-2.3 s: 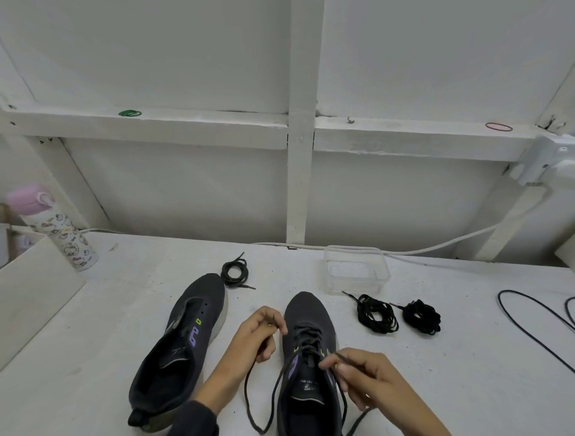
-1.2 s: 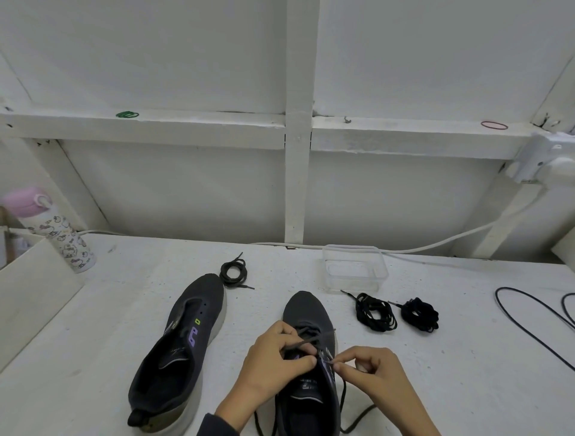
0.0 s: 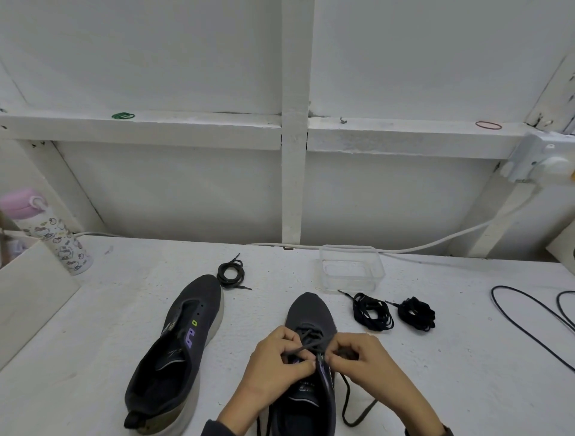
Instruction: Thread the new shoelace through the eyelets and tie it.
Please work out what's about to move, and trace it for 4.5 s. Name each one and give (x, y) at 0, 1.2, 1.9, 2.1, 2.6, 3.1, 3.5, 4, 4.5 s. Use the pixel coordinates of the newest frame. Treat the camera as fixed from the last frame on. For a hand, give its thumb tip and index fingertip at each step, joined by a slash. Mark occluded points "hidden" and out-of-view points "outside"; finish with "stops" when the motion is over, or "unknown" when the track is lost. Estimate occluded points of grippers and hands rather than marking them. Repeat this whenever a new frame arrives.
dark shoelace: (310, 343) (311, 333) (300, 332) (296, 329) (292, 338) (296, 340) stops
left hand: (317, 364)/(316, 364) (305, 338)/(306, 342) (281, 315)/(286, 328) (273, 322)/(285, 319) (293, 343)/(293, 322) (283, 352)/(284, 359) (289, 351)/(295, 351) (293, 343)/(298, 340) (305, 356)/(304, 338)
right hand: (328, 359)/(330, 368) (330, 355)/(319, 344) (309, 319)/(299, 323) (301, 327)/(302, 338) (296, 326)/(293, 338) (305, 346)/(303, 347) (298, 353)/(296, 352) stops

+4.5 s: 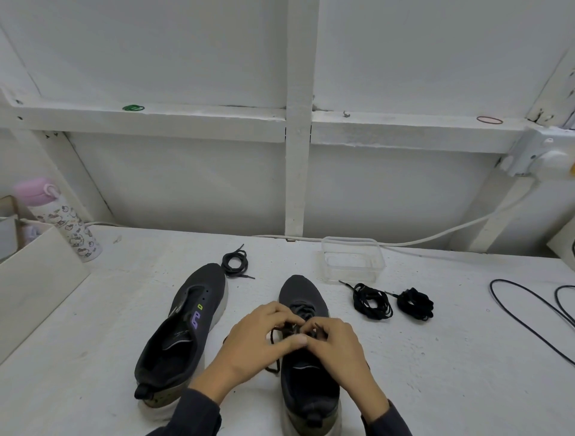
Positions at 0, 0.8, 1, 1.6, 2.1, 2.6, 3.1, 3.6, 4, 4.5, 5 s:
dark shoelace: (301, 322) (306, 317) (305, 317) (306, 311) (309, 310) (313, 319) (309, 307) (310, 306) (317, 271) (314, 311) (309, 303)
left hand: (306, 337)/(305, 322) (304, 320)/(303, 323) (299, 320)/(302, 319) (304, 313)/(303, 306) (310, 322)/(310, 310) (304, 306)/(317, 303) (316, 327)/(318, 317) (329, 324)/(328, 316) (328, 325)/(327, 318) (324, 316)/(327, 313) (325, 321)/(324, 314)
right hand: (299, 334)/(298, 338) (310, 325)/(312, 303) (312, 320)/(310, 299) (297, 305)/(299, 304) (306, 289)/(307, 293) (297, 297)/(299, 294) (304, 283)/(308, 286) (303, 285)/(309, 287) (328, 200)/(330, 200) (309, 301)/(322, 319) (308, 290)/(310, 293)

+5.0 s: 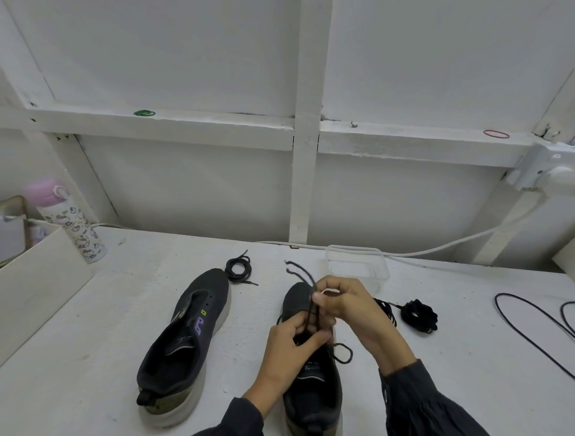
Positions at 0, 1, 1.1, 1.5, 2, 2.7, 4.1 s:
dark shoelace: (314, 313) (317, 307) (316, 308) (313, 300) (317, 300) (312, 336) (314, 338)
left hand: (329, 331)/(329, 324) (331, 334)/(323, 312) (333, 340)/(322, 312) (334, 339)/(321, 314) (332, 335)/(327, 316) (266, 342)/(272, 321) (282, 285)/(296, 285)
right hand: (313, 299)/(315, 303) (307, 293)/(312, 300) (309, 286)/(315, 296) (308, 265)/(309, 268) (316, 254)/(315, 259) (362, 362)/(374, 348) (361, 287)/(351, 285)

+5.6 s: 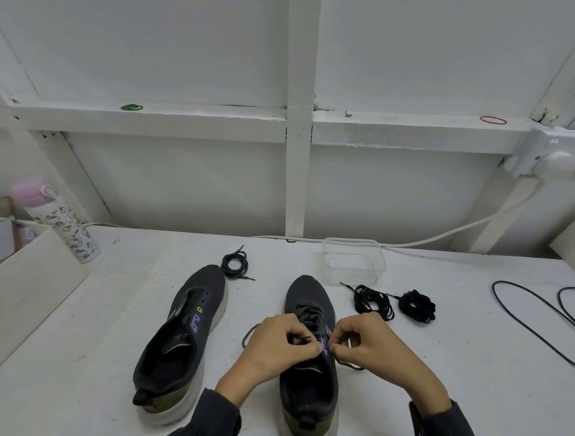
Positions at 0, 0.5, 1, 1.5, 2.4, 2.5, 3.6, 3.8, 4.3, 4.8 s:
dark shoelace: (312, 325) (312, 326) (311, 325) (309, 320) (299, 323) stops
left hand: (323, 346)/(322, 344) (326, 351)/(326, 336) (320, 347)/(317, 344) (308, 322)/(307, 321) (286, 333)/(288, 335) (285, 332)/(288, 336) (290, 334)/(288, 340) (294, 338)/(291, 344) (294, 341)/(294, 335) (292, 337)/(294, 337)
right hand: (332, 347)/(331, 354) (327, 349)/(326, 348) (317, 350)/(317, 337) (301, 339)/(305, 338) (292, 343)/(300, 346) stops

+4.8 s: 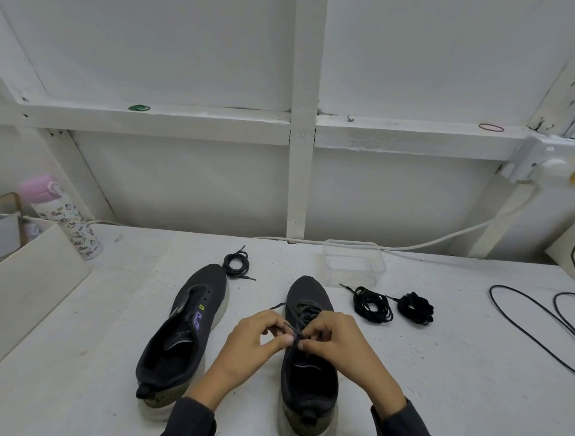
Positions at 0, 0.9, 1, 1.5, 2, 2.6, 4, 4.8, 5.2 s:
dark shoelace: (302, 321) (310, 320) (308, 320) (307, 317) (306, 316) (313, 322) (315, 302) (326, 274) (316, 312)
left hand: (293, 335)/(294, 335) (309, 329)/(309, 332) (308, 328)/(307, 332) (311, 327)/(310, 330) (310, 324)/(311, 327) (320, 338)/(312, 328) (326, 342)/(321, 336) (333, 342)/(330, 333) (332, 339)/(329, 333)
right hand: (296, 344)/(300, 346) (312, 334)/(312, 324) (311, 336)/(309, 324) (304, 327)/(307, 322) (303, 324)/(308, 322) (313, 317)/(314, 318) (317, 260)/(317, 259) (341, 202)/(344, 202) (321, 298)/(331, 321)

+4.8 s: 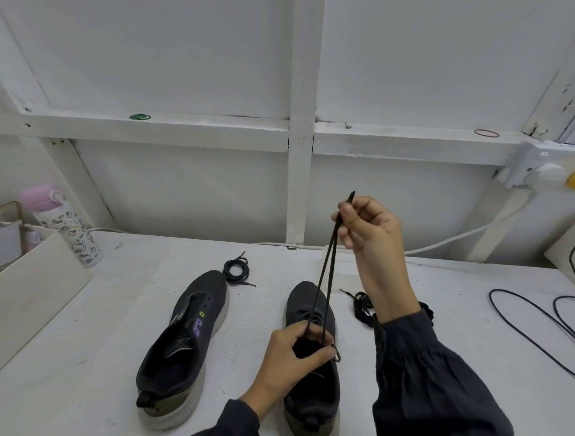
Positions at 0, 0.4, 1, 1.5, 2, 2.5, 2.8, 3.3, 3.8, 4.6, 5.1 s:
dark shoelace: (325, 280) (316, 318) (320, 310) (318, 302) (319, 296) (311, 318) (311, 337) (311, 331) stops
left hand: (333, 348)/(330, 339) (333, 345)/(329, 339) (333, 351)/(330, 341) (334, 350)/(322, 312) (336, 351)/(320, 313) (291, 309)/(285, 311) (253, 343)/(234, 305) (303, 321)/(305, 319) (295, 314)/(294, 319) (300, 321)/(297, 328) (300, 318)/(298, 324)
right hand: (339, 209)/(342, 209) (321, 304)/(331, 327) (319, 281)/(332, 289) (316, 264)/(320, 274) (312, 252)/(319, 256) (343, 260)/(337, 265) (356, 346)/(360, 345) (320, 322)/(317, 325) (325, 324)/(329, 327) (322, 325)/(328, 330) (325, 321)/(328, 329)

